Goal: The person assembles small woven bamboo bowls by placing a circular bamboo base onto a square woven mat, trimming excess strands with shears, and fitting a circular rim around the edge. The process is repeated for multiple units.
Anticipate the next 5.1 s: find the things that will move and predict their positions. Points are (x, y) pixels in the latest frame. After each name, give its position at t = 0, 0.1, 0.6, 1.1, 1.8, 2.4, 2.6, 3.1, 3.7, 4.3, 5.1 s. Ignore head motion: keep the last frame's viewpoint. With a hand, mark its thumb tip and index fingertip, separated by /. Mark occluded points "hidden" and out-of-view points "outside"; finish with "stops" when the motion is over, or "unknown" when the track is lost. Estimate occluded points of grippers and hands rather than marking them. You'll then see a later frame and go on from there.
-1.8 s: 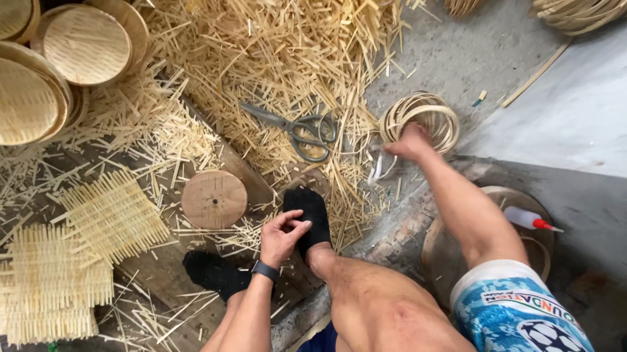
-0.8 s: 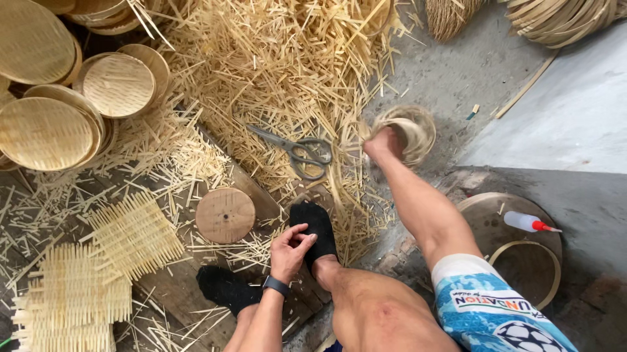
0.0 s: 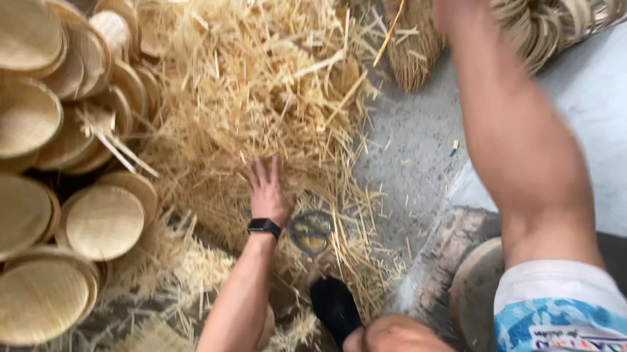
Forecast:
large bundle of bamboo rings: (554, 29) (554, 29) (540, 27) (555, 39) (433, 227) stops
round wooden mold with handle block: (267, 323) (267, 323) (267, 323) (267, 323) (267, 323) (267, 323) (267, 323) (267, 323) (230, 342) (387, 271) (368, 266)
left hand: (288, 194)/(273, 154) (283, 194)/(280, 158) (276, 194)/(283, 159) (286, 191)/(279, 168) (343, 291)/(322, 263) (323, 237)/(319, 234) (329, 238)/(325, 237) (336, 266)/(338, 267) (341, 263)/(341, 255) (338, 260)/(344, 259) (344, 269)/(343, 260)
right hand: (397, 6)/outside (416, 18)/(421, 16) (518, 37)/(530, 49) (599, 64)/(605, 61) (356, 303)/(362, 282) (416, 292)/(416, 270) (411, 293)/(409, 271) (373, 328)/(370, 327) (236, 326)/(241, 306) (396, 274)/(393, 251) (371, 287)/(381, 244)

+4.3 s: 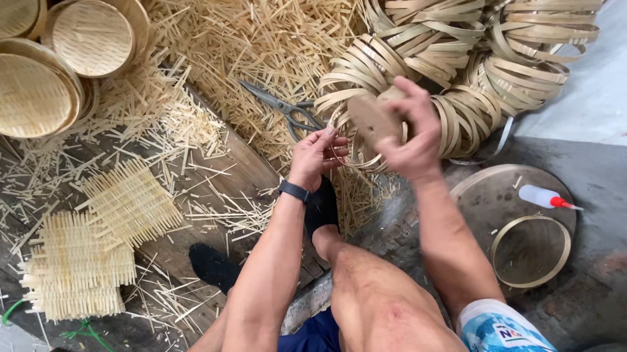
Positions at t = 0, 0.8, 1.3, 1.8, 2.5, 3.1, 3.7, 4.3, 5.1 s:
large bundle of bamboo rings: (460, 73) (460, 73) (460, 73) (460, 73) (460, 73) (473, 20) (490, 26) (456, 19) (479, 53)
round wooden mold with handle block: (375, 122) (358, 130) (362, 137) (224, 189) (224, 183) stops
metal shears: (286, 110) (286, 110) (286, 110) (286, 110) (382, 172) outside (490, 40) outside (421, 190)
left hand: (330, 130)/(337, 134) (335, 146)/(337, 140) (322, 145)/(318, 135) (205, 196)/(205, 185) (207, 199)/(178, 201) (222, 202)/(197, 196) (229, 200)/(204, 196) (230, 208)/(204, 207) (234, 215)/(195, 213)
right hand: (384, 129)/(386, 97) (359, 158)/(377, 108) (355, 157)/(380, 109) (296, 151)/(290, 129) (372, 186)/(375, 182) outside (466, 47)/(468, 62) outside (410, 188)/(399, 201)

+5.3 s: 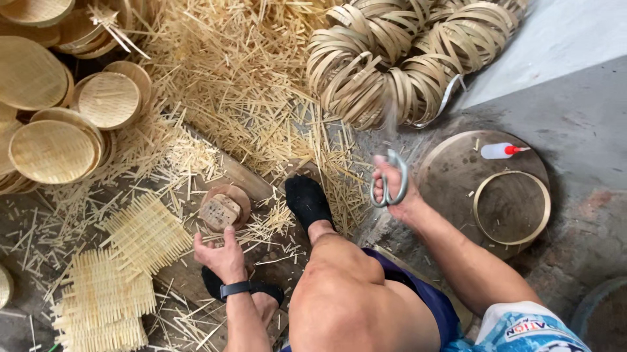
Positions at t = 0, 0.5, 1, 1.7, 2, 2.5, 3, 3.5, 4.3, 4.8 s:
metal shears: (390, 161) (390, 155) (394, 131) (395, 123) (395, 118) (389, 112) (380, 159) (337, 161) (277, 263) (277, 263)
square woven bamboo mat: (147, 234) (147, 234) (147, 234) (147, 234) (147, 234) (147, 234) (147, 234) (147, 234) (165, 267) (133, 292)
left hand: (229, 227)/(196, 232) (293, 179)/(272, 162) (374, 123)/(379, 99) (347, 123)/(374, 100) (348, 126)/(372, 100) (347, 125)/(371, 100) (354, 127)/(366, 93) (212, 221)/(190, 211) (165, 302)/(184, 329) (145, 317)/(148, 320)
right hand: (378, 159)/(378, 177) (370, 156)/(374, 168) (383, 139)/(385, 156) (382, 132)/(379, 155) (378, 125)/(376, 154) (372, 116)/(376, 144) (357, 176)/(365, 188) (347, 172)/(356, 158) (283, 239)/(286, 233) (252, 261)/(244, 230)

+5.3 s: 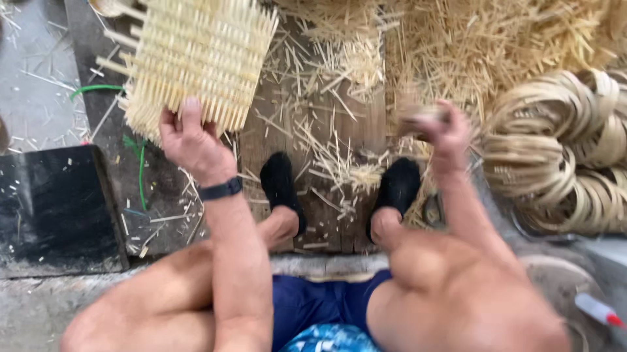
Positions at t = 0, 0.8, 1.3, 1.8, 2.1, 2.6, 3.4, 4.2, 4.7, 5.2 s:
round wooden mold with handle block: (421, 119) (486, 156) (546, 189) (341, 143) hidden hidden hidden hidden hidden hidden
square woven bamboo mat: (196, 59) (187, 81) (253, 88) (280, 107) (316, 121) (342, 139) (337, 139) (348, 119) stops
single bamboo rim ring: hidden hidden hidden hidden hidden hidden hidden hidden outside (616, 163)
left hand: (192, 99)/(174, 92) (169, 122)/(162, 113) (201, 130)/(203, 123) (240, 137)/(237, 131) (277, 136)/(276, 133) (310, 142)/(306, 140) (333, 173)/(329, 171) (376, 177)/(370, 171) (401, 179)/(395, 169) (480, 161)/(488, 130)
right hand: (424, 120)/(435, 100) (546, 232)/(527, 210) (568, 224)/(538, 185) (362, 127)/(353, 129) (377, 120)/(364, 127) (361, 142)/(366, 134) (363, 144)/(369, 138) (567, 216)/(575, 217) outside outside

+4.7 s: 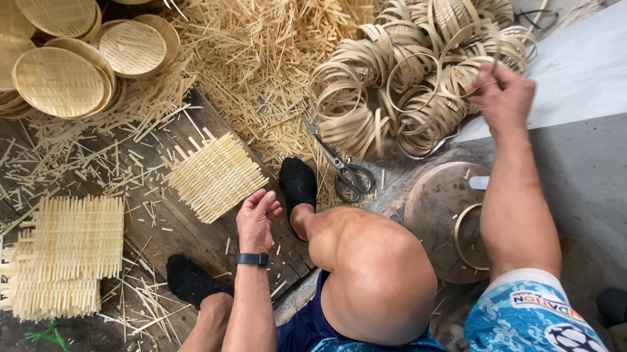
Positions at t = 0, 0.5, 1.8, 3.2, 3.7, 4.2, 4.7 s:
single bamboo rim ring: (468, 59) (320, 98) (236, 239) (208, 210) (217, 199) (221, 206) (224, 206)
left hand: (270, 194)/(265, 191) (255, 146)/(253, 126) (127, 186)/(177, 220) (153, 199)/(161, 223) (186, 209)/(182, 207) (199, 221)/(195, 221) (199, 220)/(196, 221)
right hand: (476, 72)/(474, 69) (365, 101)/(349, 97) (184, 226)/(184, 218) (195, 163)/(217, 184) (233, 173)/(235, 168) (240, 186)/(238, 180) (238, 187)/(236, 181)

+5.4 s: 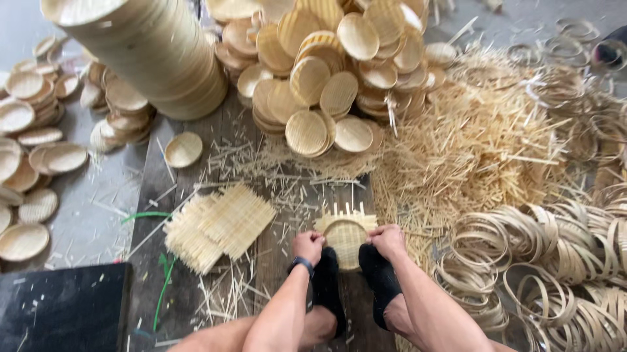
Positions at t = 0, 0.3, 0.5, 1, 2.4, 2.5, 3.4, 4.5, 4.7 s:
metal shears: hidden hidden hidden hidden hidden hidden hidden (431, 292) (425, 307)
square woven bamboo mat: (345, 238) (345, 238) (345, 238) (351, 235) (359, 233) (360, 232) (359, 221) (364, 224) (364, 221)
left hand: (323, 243)/(321, 242) (325, 245)/(322, 242) (345, 220)/(347, 213) (348, 216)/(349, 215) (349, 212)/(349, 211) (350, 211)/(348, 211) (351, 214)/(347, 206) (349, 253)/(347, 229) (351, 251)/(340, 223)
right hand: (370, 246)/(372, 240) (367, 243)/(370, 239) (355, 249)/(359, 270) (346, 264)/(346, 272) (350, 259)/(348, 263) (350, 259)/(349, 264) (390, 212)/(391, 204) (435, 307)/(437, 301) (424, 336)/(435, 315)

